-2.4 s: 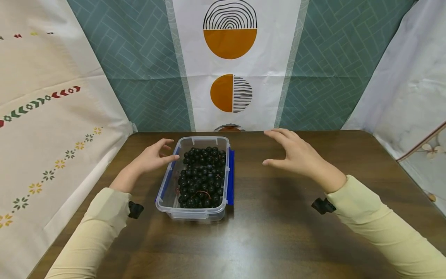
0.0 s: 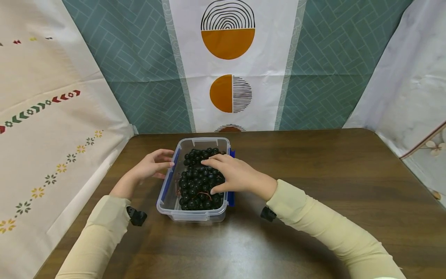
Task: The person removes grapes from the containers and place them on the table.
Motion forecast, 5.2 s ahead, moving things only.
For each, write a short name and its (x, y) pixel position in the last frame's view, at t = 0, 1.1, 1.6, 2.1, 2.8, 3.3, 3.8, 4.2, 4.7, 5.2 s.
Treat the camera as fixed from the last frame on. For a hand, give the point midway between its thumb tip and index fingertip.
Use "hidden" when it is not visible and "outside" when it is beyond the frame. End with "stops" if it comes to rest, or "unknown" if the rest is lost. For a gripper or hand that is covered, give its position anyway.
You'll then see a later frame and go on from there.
right hand: (204, 178) (195, 189) (193, 193) (192, 197) (191, 200) (192, 200) (194, 199) stops

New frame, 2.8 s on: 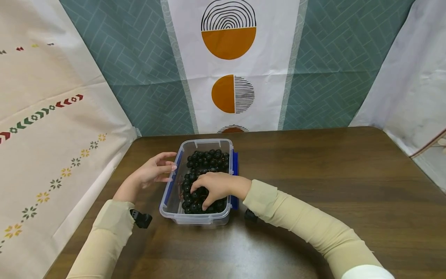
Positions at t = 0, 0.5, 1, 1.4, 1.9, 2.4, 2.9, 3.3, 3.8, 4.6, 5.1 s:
right hand: (194, 202) (194, 203) (197, 201) (198, 201) (199, 200) (198, 201) (198, 199) (198, 199) (197, 198) (196, 195) (194, 192)

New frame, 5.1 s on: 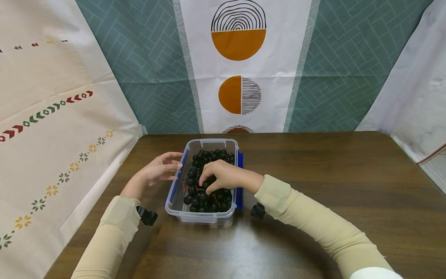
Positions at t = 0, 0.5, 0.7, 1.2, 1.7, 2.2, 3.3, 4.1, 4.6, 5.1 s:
large bunch of dark grapes: (208, 191) (207, 190) (208, 189) (206, 183) (209, 175) (213, 169) (234, 155) (252, 151) (259, 151) (263, 156)
right hand: (200, 191) (200, 188) (201, 186) (200, 175) (204, 165) (211, 158) (233, 142) (252, 139) (260, 139) (264, 145)

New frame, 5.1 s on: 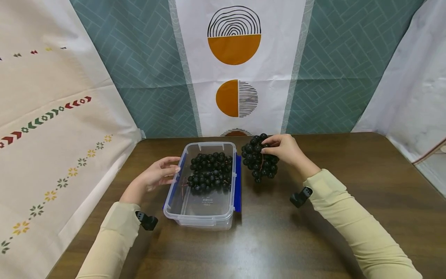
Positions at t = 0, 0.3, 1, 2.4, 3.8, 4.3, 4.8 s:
large bunch of dark grapes: (260, 158) (261, 161) (261, 165) stops
right hand: (261, 147) (261, 150) (261, 154) (263, 155) (260, 153) (253, 150) (240, 153)

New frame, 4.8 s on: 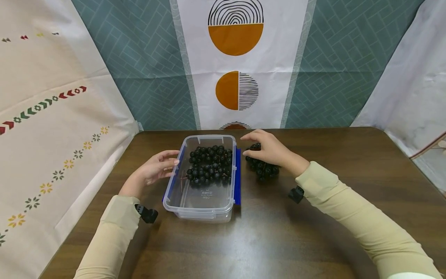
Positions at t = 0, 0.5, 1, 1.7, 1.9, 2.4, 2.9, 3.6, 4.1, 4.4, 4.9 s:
right hand: (241, 147) (231, 151) (221, 157) (209, 168) (206, 169) (202, 170) (197, 172) (195, 171) (195, 174) (194, 177) (194, 179)

